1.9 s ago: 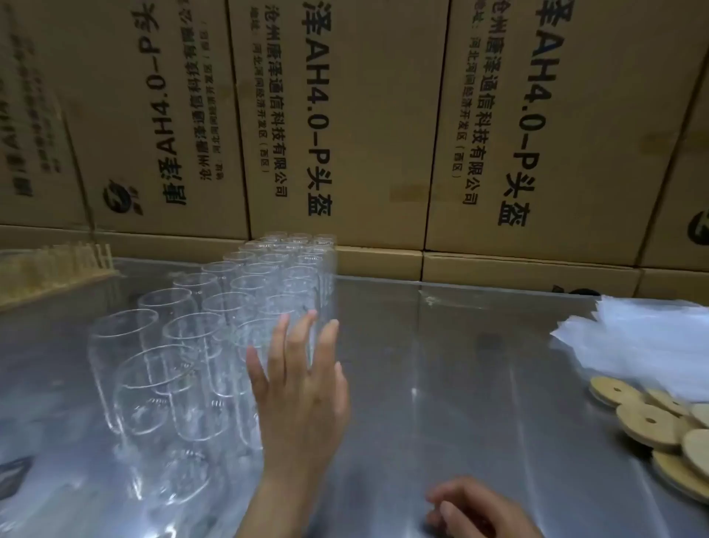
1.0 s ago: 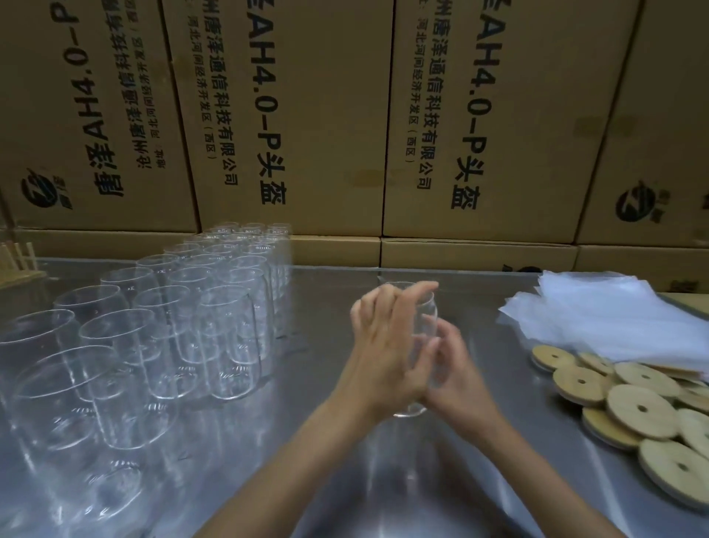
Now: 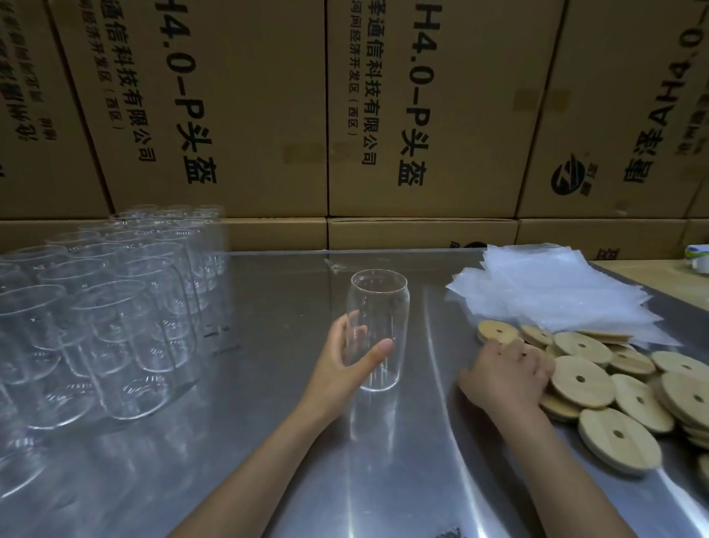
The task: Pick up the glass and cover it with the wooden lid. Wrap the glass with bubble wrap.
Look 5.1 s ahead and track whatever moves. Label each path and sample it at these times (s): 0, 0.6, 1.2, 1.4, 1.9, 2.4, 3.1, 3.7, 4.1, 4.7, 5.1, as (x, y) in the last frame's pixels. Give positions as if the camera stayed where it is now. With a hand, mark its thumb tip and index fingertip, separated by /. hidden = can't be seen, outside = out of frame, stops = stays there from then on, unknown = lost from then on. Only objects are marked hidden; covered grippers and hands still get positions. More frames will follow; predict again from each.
round wooden lid with hole: (525, 364) (443, 360) (371, 276) (372, 279) (376, 283) (382, 280) stops
bubble wrap pouch: hidden hidden hidden hidden hidden hidden (551, 283) (348, 233) (308, 240) (348, 236) (331, 253)
left hand: (388, 346)/(367, 312) (393, 359)/(365, 314) (399, 363)/(367, 318) (398, 365)/(368, 319) (403, 362)/(370, 317) (404, 363)/(367, 316) (399, 366)/(372, 316) (360, 298)/(281, 242) (306, 257)/(308, 277) (258, 225)/(298, 222) (270, 250)/(279, 249)
right hand: (471, 366)/(493, 346) (419, 359)/(423, 338) (353, 280)/(355, 264) (356, 280)/(355, 269) (348, 295)/(359, 278) (486, 298)/(490, 287) (538, 281)/(542, 284) (451, 229)/(440, 203) (353, 301)/(411, 213) (438, 235)/(425, 259) (440, 241)/(422, 246)

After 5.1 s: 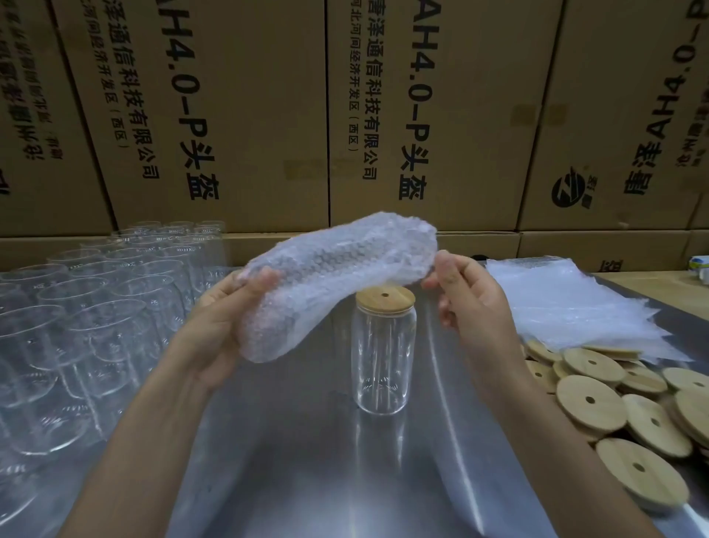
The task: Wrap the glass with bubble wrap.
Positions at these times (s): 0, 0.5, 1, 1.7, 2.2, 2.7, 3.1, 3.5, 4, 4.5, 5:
clear drinking glass: (383, 356) (386, 354) (411, 311) (384, 345) (371, 358) (368, 358) (372, 358) (360, 316) (415, 334) (390, 339) (318, 298)
round wooden lid with hole: (385, 297) (387, 298) (474, 288) (441, 337) (434, 359) (427, 361) (430, 356) (388, 262) (449, 289) (389, 281) (313, 256)
bubble wrap pouch: (332, 272) (266, 293) (282, 380) (295, 353) (338, 363) (356, 357) (366, 359) (354, 323) (400, 340) (390, 341) (325, 292)
left hand: (270, 269)/(280, 267) (300, 318)/(293, 282) (316, 378)/(315, 398) (327, 322)/(333, 325) (337, 298)/(333, 263) (330, 309)/(346, 331) (356, 338)/(346, 320) (330, 311)/(360, 315) (414, 365)/(393, 331) (413, 372)/(398, 310) (345, 308)/(316, 277)
right hand: (442, 260)/(424, 264) (361, 343)/(394, 283) (439, 294)/(440, 282) (399, 330)/(420, 326) (408, 330)/(399, 333) (402, 330)/(375, 324) (406, 325)/(380, 325) (415, 323)/(395, 317) (432, 293)/(394, 297) (367, 316)/(378, 276) (328, 345)/(364, 317)

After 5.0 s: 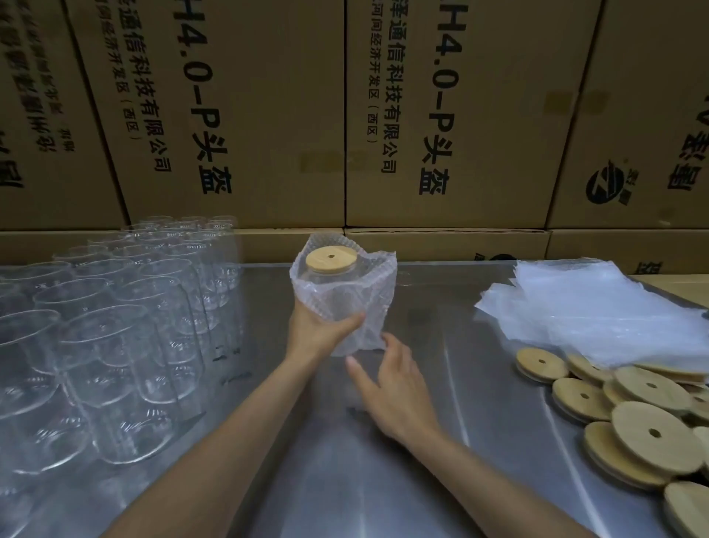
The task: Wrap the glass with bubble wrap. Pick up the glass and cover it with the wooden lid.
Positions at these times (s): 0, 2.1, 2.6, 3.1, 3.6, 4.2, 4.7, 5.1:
clear drinking glass: (336, 305) (309, 275) stops
clear drinking glass: (7, 466) (7, 466) (24, 476) (384, 310) (420, 348) (415, 348) stops
round wooden lid with hole: (331, 258) (306, 237) stops
round wooden lid with hole: (542, 363) (542, 363) (542, 363) (542, 363) (542, 363) (548, 365) (485, 380) (473, 289)
bubble wrap pouch: (343, 297) (312, 272) stops
right hand: (347, 358)/(385, 325) (159, 473)/(175, 401) outside (347, 369)/(412, 353) (408, 368)/(459, 305) (494, 373)/(523, 358) (458, 391)/(465, 371) (458, 289)/(454, 266)

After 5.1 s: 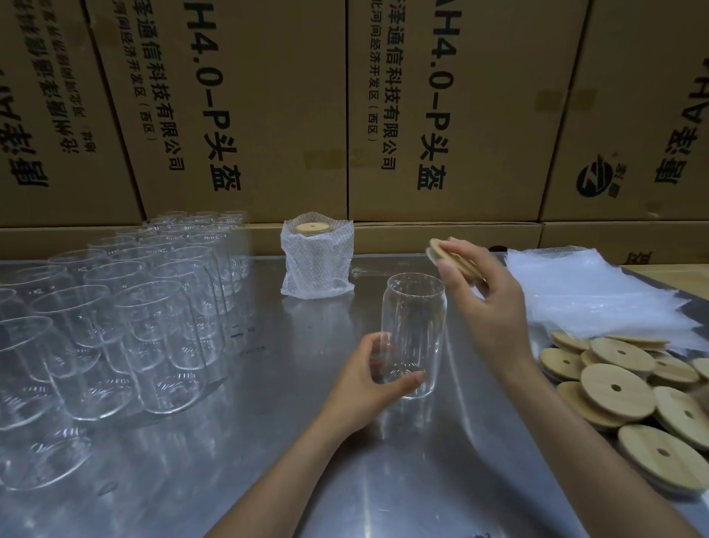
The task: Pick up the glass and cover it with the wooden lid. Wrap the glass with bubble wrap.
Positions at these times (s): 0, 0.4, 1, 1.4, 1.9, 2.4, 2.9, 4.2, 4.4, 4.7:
round wooden lid with hole: (455, 262) (415, 280) (417, 283) (420, 282) (421, 282) (422, 283) (421, 282) (414, 281) (412, 281) (434, 279)
bubble wrap pouch: hidden hidden hidden (587, 293) (583, 283) (576, 283) (575, 288) (333, 240) (301, 233) (315, 270)
left hand: (424, 376)/(399, 338) (425, 374)/(397, 333) (426, 375)/(401, 338) (428, 378)/(401, 336) (427, 378)/(403, 340) (427, 377)/(404, 338) (428, 378)/(405, 340) (349, 286)/(355, 274) (259, 261)/(277, 242) (325, 322)/(342, 281)
right hand: (442, 261)/(440, 243) (402, 287)/(394, 274) (403, 295)/(398, 273) (498, 296)/(508, 282) (552, 309)/(549, 311) (557, 313)/(553, 318) (525, 279)/(537, 298) (402, 271)/(384, 269) (382, 293)/(389, 254) (404, 314)/(435, 273)

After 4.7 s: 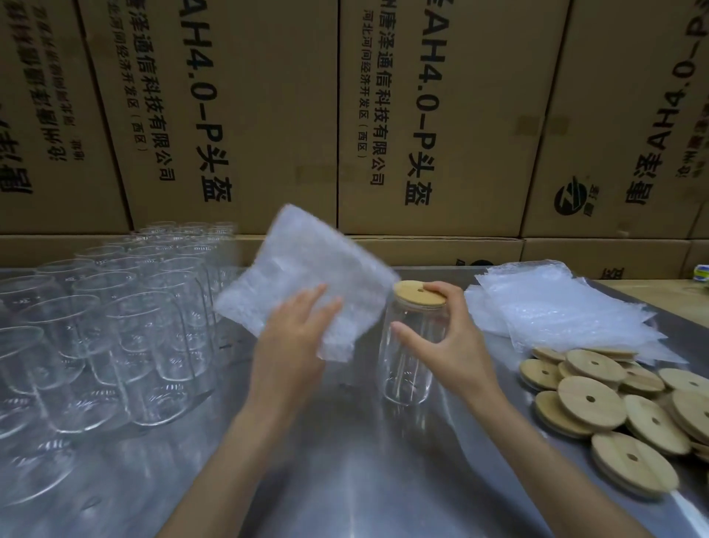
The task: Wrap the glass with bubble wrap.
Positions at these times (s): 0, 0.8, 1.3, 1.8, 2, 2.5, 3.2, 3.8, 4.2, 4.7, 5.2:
clear drinking glass: (412, 347) (411, 349) (403, 355) (378, 362) (389, 359) (396, 358) (384, 330) (418, 342) (439, 353) (399, 363) (379, 304)
round wooden lid with hole: (420, 293) (467, 338) (461, 354) (438, 365) (448, 367) (456, 368) (430, 305) (466, 306) (477, 308) (401, 311) (384, 268)
bubble wrap pouch: (307, 283) (298, 369) (304, 365) (349, 359) (374, 358) (394, 355) (374, 333) (407, 346) (431, 355) (399, 358) (377, 297)
left hand: (315, 333)/(333, 293) (355, 377)/(354, 385) (336, 348)/(349, 354) (424, 371)/(431, 361) (370, 322)/(376, 299) (354, 326)/(362, 340) (341, 315)/(356, 314) (417, 369)/(384, 333) (421, 398)/(406, 349) (424, 381)/(396, 320) (374, 319)/(321, 276)
right hand: (392, 326)/(421, 287) (437, 323)/(437, 321) (430, 333)/(433, 337) (405, 340)/(391, 358) (424, 332)/(404, 331) (427, 337)/(419, 340) (475, 310)/(460, 313) (435, 309)/(400, 320) (442, 308)/(437, 295) (393, 378)/(417, 288) (349, 333)/(384, 297)

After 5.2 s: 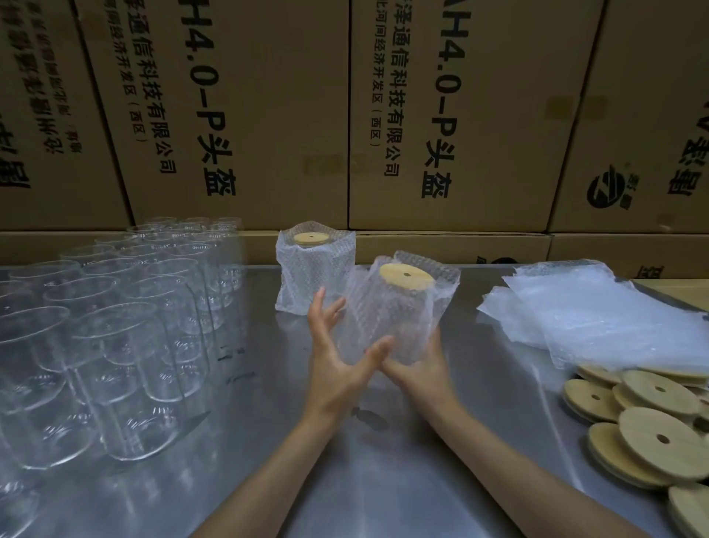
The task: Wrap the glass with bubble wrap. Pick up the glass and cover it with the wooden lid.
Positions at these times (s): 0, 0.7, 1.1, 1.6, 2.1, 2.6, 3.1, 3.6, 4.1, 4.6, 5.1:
clear drinking glass: (399, 316) (370, 274) (353, 273) stops
clear drinking glass: (26, 427) (26, 427) (26, 427) (26, 427) (26, 427) (26, 427) outside (159, 496) (417, 401) (418, 388) (418, 391)
round wooden lid with hole: (407, 276) (369, 236) (352, 236) stops
bubble wrap pouch: (397, 308) (373, 267) (358, 267) (361, 272) stops
left hand: (393, 338)/(330, 283) (320, 294)/(278, 277) (325, 297)/(293, 275) (321, 301)/(274, 282) (337, 356)/(302, 324) (340, 417)/(336, 372) (28, 403)/outside (211, 424)/(152, 325) (456, 413)/(373, 299) (437, 428)/(400, 365) (429, 442)/(394, 372)
right hand: (363, 350)/(403, 306) (351, 283)/(386, 265) (335, 286)/(365, 266) (349, 293)/(394, 273) (371, 351)/(369, 358) (394, 390)/(391, 400) (397, 391)/(394, 403) (337, 441)/(355, 405) (382, 453)/(409, 373) (396, 452)/(424, 365) (537, 413)/(579, 374)

